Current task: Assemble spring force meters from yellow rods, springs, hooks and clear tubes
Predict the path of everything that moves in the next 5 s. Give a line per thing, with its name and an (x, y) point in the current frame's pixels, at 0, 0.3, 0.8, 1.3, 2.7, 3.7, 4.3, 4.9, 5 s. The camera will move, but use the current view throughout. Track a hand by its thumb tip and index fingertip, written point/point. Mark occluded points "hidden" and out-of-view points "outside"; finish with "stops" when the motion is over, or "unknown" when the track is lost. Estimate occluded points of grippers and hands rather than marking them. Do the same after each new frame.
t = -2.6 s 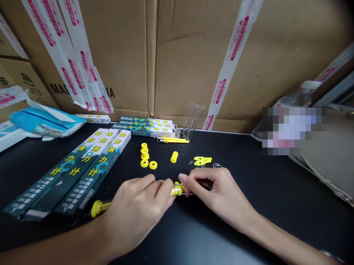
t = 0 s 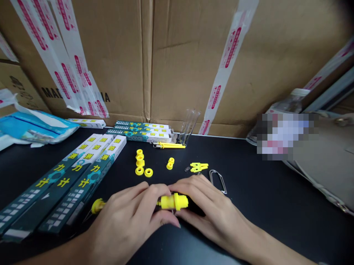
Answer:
clear tube force meter with yellow caps: (144, 204) (140, 197) (139, 202) (140, 204) (142, 191) (143, 189) (157, 185) (168, 186) (167, 182)
left hand: (179, 214)/(167, 202) (173, 201)/(166, 185) (172, 199)/(167, 188) (174, 202)/(168, 193) (162, 214)/(180, 213) (169, 230)/(183, 211) (161, 197)/(185, 192) (166, 196)/(154, 190) (164, 194)/(151, 189)
right hand: (178, 210)/(169, 191) (186, 195)/(172, 178) (188, 192)/(182, 183) (187, 184)/(186, 200) (164, 214)/(164, 204) (179, 202)/(174, 176) (189, 183)/(180, 173) (198, 181)/(191, 173) (197, 184)/(193, 170)

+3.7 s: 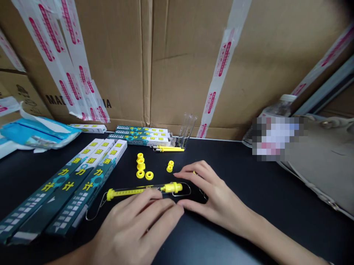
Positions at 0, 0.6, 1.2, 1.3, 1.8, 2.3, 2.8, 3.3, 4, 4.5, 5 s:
clear tube force meter with yellow caps: (145, 191) (158, 187) (168, 188) (167, 184) (170, 173) (174, 171) (169, 178) (173, 167) (172, 167) (177, 166) (181, 168)
left hand: (171, 225)/(183, 210) (162, 198)/(184, 192) (166, 197)/(155, 192) (165, 195)/(152, 191) (119, 170)/(128, 168) (119, 161)/(125, 159) (141, 183)/(145, 181) (148, 174)/(145, 171) (145, 157)/(143, 167) (154, 183)/(146, 181) (157, 186)/(153, 185)
right hand: (179, 203)/(174, 178) (188, 185)/(179, 175) (197, 183)/(190, 175) (196, 185)/(191, 172) (208, 162)/(194, 166) (203, 178)/(195, 169) (194, 177)/(188, 172) (198, 167)/(192, 159) (202, 156)/(192, 156) (210, 149)/(198, 148) (202, 158)/(202, 154)

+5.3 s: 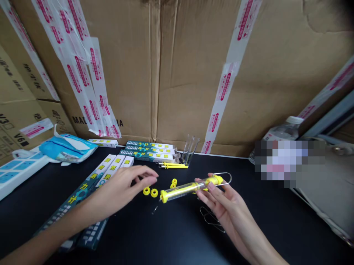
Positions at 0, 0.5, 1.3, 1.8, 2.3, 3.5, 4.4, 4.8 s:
clear tube force meter with yellow caps: (191, 188) (191, 194) (198, 195) (200, 194) (216, 180) (216, 177) (214, 177) (211, 181)
long teal and white product box: (150, 145) (150, 146) (149, 143) (144, 152) (149, 206) (150, 223) (149, 219) (149, 218)
left hand: (155, 177)/(158, 175) (150, 161)/(154, 153) (146, 148)/(150, 140) (150, 148)/(140, 140) (142, 209)/(173, 176) (146, 221)/(176, 189) (157, 212)/(171, 186) (155, 213)/(172, 190)
right hand: (208, 182)/(209, 175) (210, 180)/(211, 164) (219, 175)/(208, 168) (213, 177)/(214, 159) (233, 173)/(230, 167) (236, 171)/(233, 167) (231, 173)/(231, 167) (225, 177)/(225, 169)

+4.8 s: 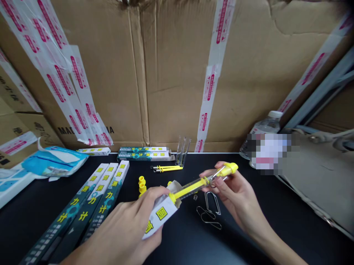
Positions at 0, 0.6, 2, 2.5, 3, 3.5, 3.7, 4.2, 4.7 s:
clear tube force meter with yellow caps: (202, 183) (190, 195) (180, 201) (178, 202) hidden hidden hidden hidden hidden
long teal and white product box: (145, 228) (152, 232) stops
left hand: (150, 222)/(166, 195) (157, 226)/(173, 192) (155, 226)/(177, 198) (153, 225)/(176, 197) (154, 223)/(176, 198) (153, 225)/(176, 200) (154, 225)/(177, 200) (152, 228)/(175, 202) (153, 226)/(171, 201)
right hand: (215, 177)/(215, 169) (187, 194)/(192, 182) (182, 203)/(178, 201) (181, 203)/(177, 197) (175, 217)/(169, 210) (178, 210)/(181, 188) (178, 211)/(178, 196) (180, 209)/(177, 199) (180, 207)/(172, 199)

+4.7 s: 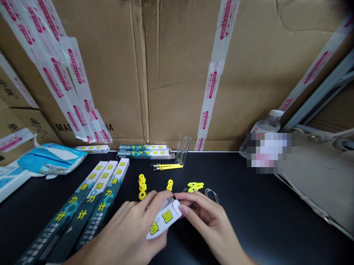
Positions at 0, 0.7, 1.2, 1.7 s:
long teal and white product box: (151, 231) (152, 233) (152, 230) (144, 217)
left hand: (154, 225)/(172, 200) (153, 227)/(170, 198) (156, 221)/(168, 204) (157, 207)/(165, 188)
right hand: (181, 205)/(174, 198) (181, 209)/(175, 212) (180, 219)/(169, 204) (182, 222)/(175, 190)

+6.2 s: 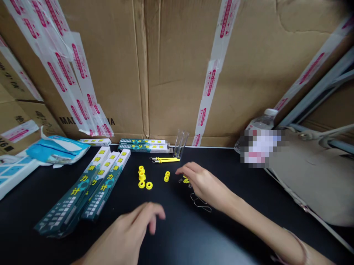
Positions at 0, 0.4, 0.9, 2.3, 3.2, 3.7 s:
yellow rod with metal spring: (166, 160) (166, 160) (166, 160) (159, 187) (153, 194) (157, 190)
left hand: (146, 226)/(160, 222) (172, 202)/(177, 201) (159, 197)/(165, 200) (157, 184)/(154, 186) (160, 188)/(157, 198) (164, 204)/(162, 208)
right hand: (187, 175)/(176, 175) (174, 167)/(173, 160) (174, 167)/(173, 160) (170, 196)/(164, 194) (155, 229)/(166, 223) (162, 215)/(168, 223)

